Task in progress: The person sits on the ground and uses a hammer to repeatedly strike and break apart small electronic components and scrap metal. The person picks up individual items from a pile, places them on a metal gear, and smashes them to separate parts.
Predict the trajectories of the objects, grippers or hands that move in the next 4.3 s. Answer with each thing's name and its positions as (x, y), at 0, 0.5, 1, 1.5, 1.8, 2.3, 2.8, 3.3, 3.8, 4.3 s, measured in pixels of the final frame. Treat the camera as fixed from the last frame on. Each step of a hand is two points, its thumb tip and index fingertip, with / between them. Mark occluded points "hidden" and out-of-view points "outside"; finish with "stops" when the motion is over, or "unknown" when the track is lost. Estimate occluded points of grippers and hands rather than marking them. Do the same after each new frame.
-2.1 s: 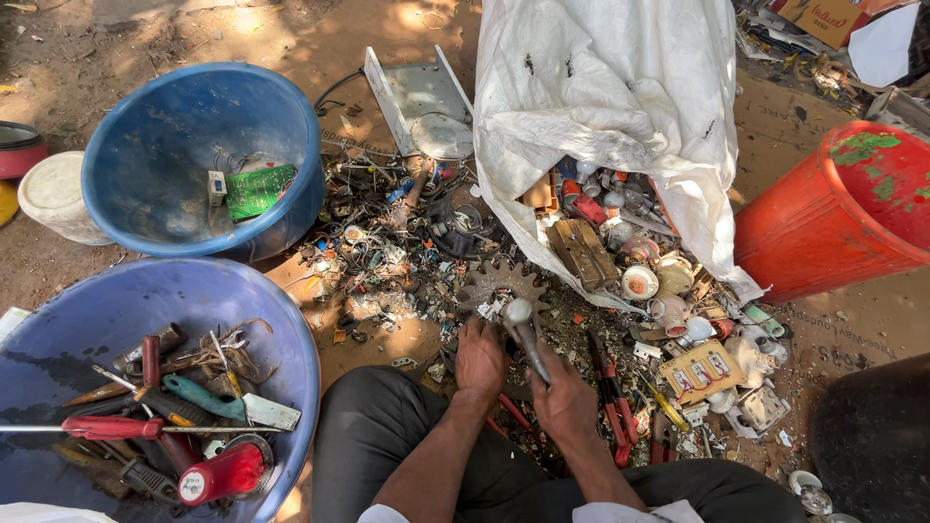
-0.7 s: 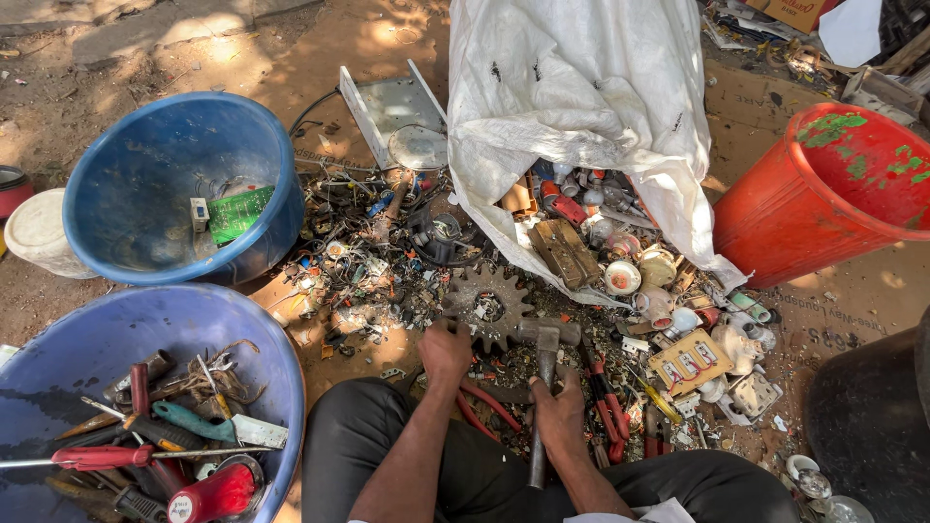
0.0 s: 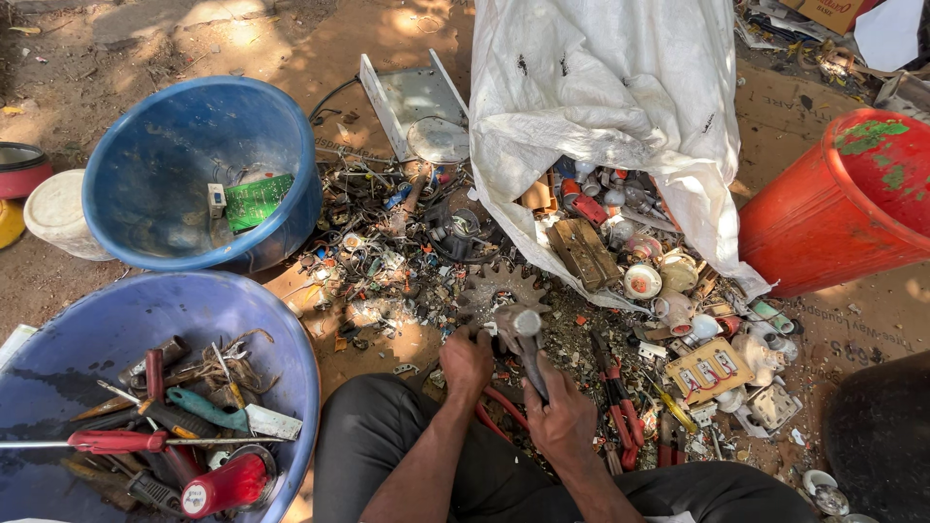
metal hammer: (532, 356) (533, 352) (524, 351) (568, 382) (567, 421) (528, 463) stops
red and black handled pliers: (616, 395) (616, 395) (616, 395) (616, 395) (616, 395) (618, 375) (572, 395) (521, 386) stops
left hand: (482, 336)/(482, 336) (487, 334)/(484, 339) (487, 333)/(482, 333) (486, 331)/(481, 319) (491, 329)/(490, 324) (489, 339)/(496, 338) (491, 328)/(493, 326) (493, 320)/(498, 325) (488, 317)/(497, 323) (482, 323)/(498, 329)
right hand: (526, 382)/(541, 354) (530, 374)/(546, 347) (526, 376)/(534, 348) (550, 379)/(568, 361) (536, 412)/(552, 399) (610, 391)/(626, 391) (578, 419)/(565, 382) (512, 425)/(513, 399) (509, 419)/(516, 405) (505, 428)/(508, 414)

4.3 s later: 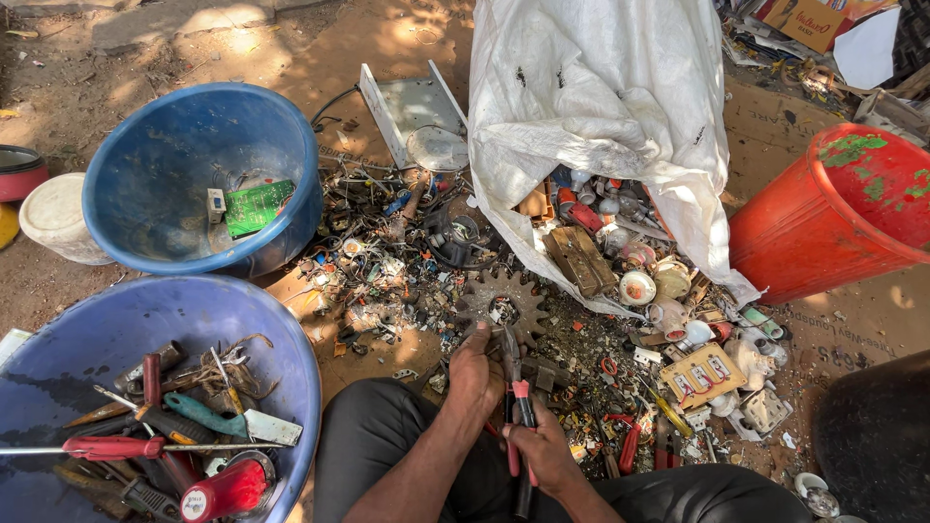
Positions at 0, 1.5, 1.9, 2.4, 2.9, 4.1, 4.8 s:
red and black handled pliers: (517, 388) (539, 365) (528, 367) (567, 356) (557, 363) (517, 383) (523, 378)
left hand: (481, 326)/(498, 331) (515, 355)/(533, 358) (514, 364)/(528, 371) (528, 365)/(540, 368) (515, 340)/(520, 342) (484, 320)/(498, 325) (469, 315)/(497, 323)
right hand: (505, 430)/(507, 416) (533, 392)/(541, 371) (531, 407)/(532, 376) (544, 383)/(547, 374) (547, 408)/(549, 402) (518, 434)/(516, 424) (528, 424)/(534, 385)

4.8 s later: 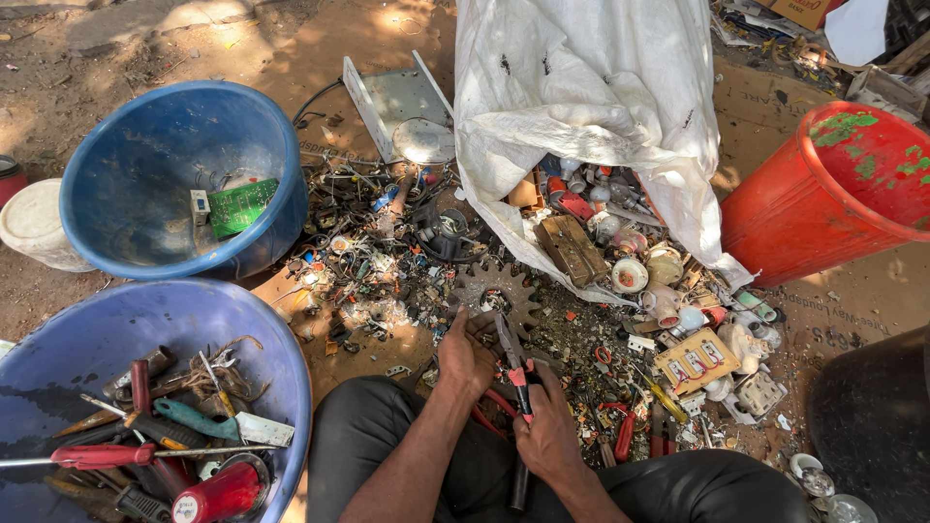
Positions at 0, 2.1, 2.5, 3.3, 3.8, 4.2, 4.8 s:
red and black handled pliers: (516, 370) (565, 411) stops
pinkish-white plastic bulb holder: (660, 304) (660, 304) (660, 304) (628, 302) (512, 353) (503, 351) (516, 359)
right hand: (522, 417)/(528, 378) outside (744, 370)/(750, 354) (638, 316)/(643, 308) (538, 379)/(539, 346) (530, 381)/(534, 347) (535, 368)/(526, 355)

